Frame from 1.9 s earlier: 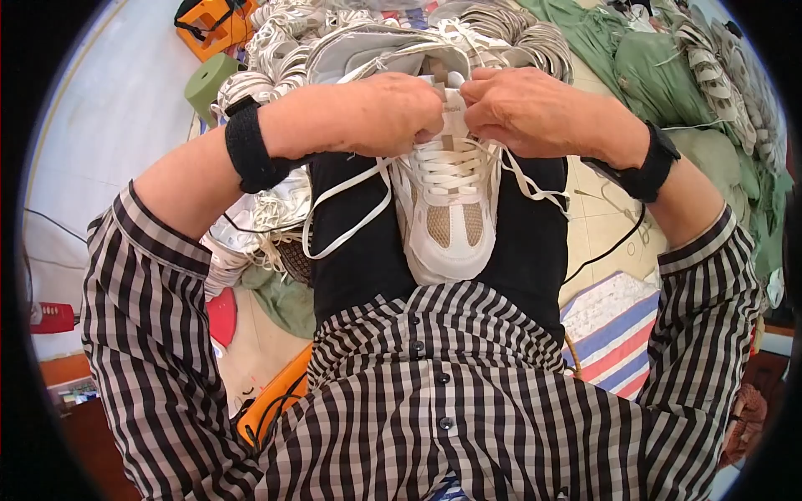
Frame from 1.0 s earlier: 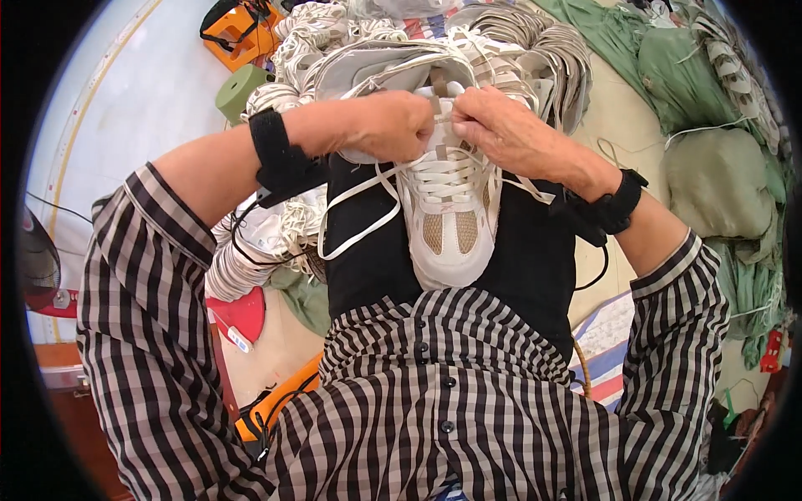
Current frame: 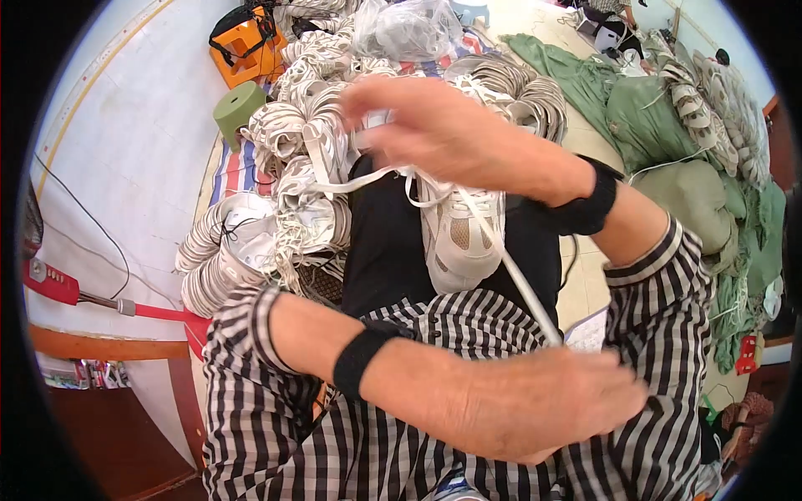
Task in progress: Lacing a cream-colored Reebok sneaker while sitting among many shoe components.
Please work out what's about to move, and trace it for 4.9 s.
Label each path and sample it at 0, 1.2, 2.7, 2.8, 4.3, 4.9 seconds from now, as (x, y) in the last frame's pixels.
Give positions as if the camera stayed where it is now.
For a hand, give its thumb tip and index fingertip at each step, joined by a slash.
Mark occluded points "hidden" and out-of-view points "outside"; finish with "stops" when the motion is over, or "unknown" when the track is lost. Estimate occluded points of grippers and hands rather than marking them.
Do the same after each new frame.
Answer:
flat white shoelace: (460, 194) (475, 170) (469, 177) stops
left hand: (569, 430)/(615, 404) (451, 157)/(449, 153) (385, 191)/(385, 197) (385, 191)/(386, 197) (286, 174)/(289, 174) (438, 191)/(437, 179)
right hand: (377, 140)/(366, 136) (547, 167)/(537, 184) (514, 206)/(513, 198) (514, 204)/(514, 196) (508, 174)/(508, 165) (487, 161)/(489, 158)

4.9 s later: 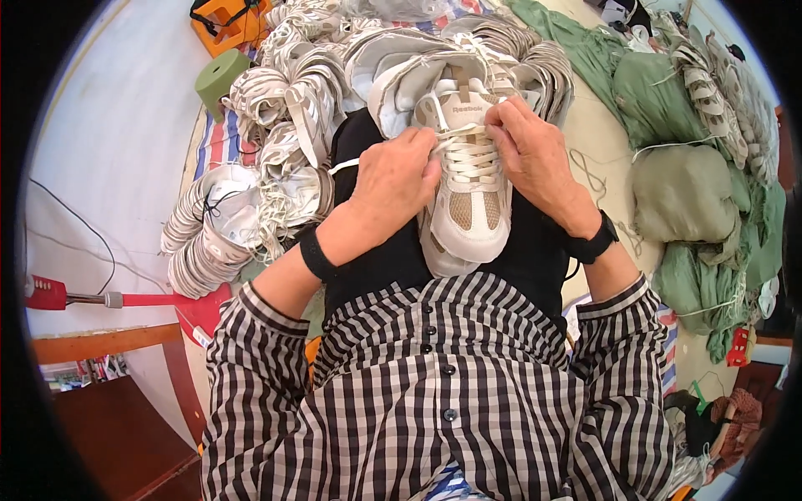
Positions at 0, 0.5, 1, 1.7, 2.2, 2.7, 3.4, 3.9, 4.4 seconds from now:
left hand: (432, 160)/(431, 145) (422, 143)/(423, 143) (420, 128)/(428, 121) (441, 144)/(436, 146) (433, 136)/(423, 143) (424, 146)/(425, 133) (430, 139)/(433, 126) (446, 140)/(445, 136) (432, 138)/(438, 130)
right hand: (491, 127)/(494, 123) (555, 94)/(554, 88) (576, 112)/(573, 107) (590, 117)/(585, 112) (615, 96)/(609, 89) (625, 108)/(619, 100) (603, 113)/(596, 106) (599, 115)/(594, 114) (637, 112)/(629, 102)

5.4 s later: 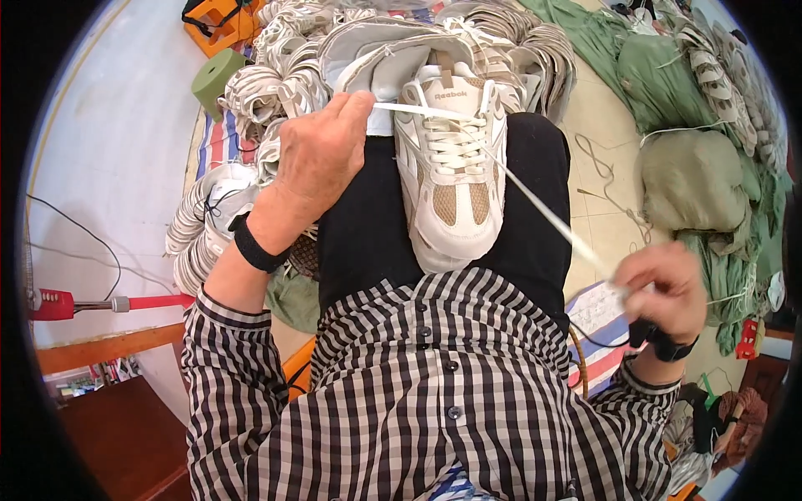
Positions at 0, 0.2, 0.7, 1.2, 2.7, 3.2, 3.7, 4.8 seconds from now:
left hand: (362, 113)/(368, 104) (374, 108)/(377, 101) (379, 118)/(378, 112) (381, 130)/(382, 121) (369, 153)/(380, 178) (287, 124)/(308, 140) (310, 153)/(312, 156) (295, 171)/(294, 157)
right hand: (626, 288)/(623, 270) (589, 212)/(587, 200) (495, 127)/(490, 116) (482, 137)/(470, 120) (502, 141)/(510, 140) (495, 144)/(509, 142) (508, 157)/(511, 165) (560, 148)/(555, 121)

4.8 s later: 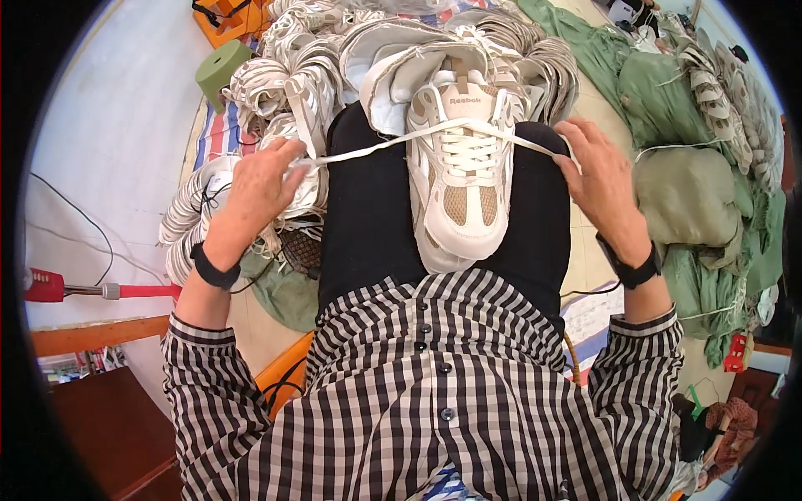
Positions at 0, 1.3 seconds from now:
left hand: (302, 165)/(301, 151) (292, 132)/(308, 111)
right hand: (562, 158)/(560, 131) (602, 145)/(599, 141)

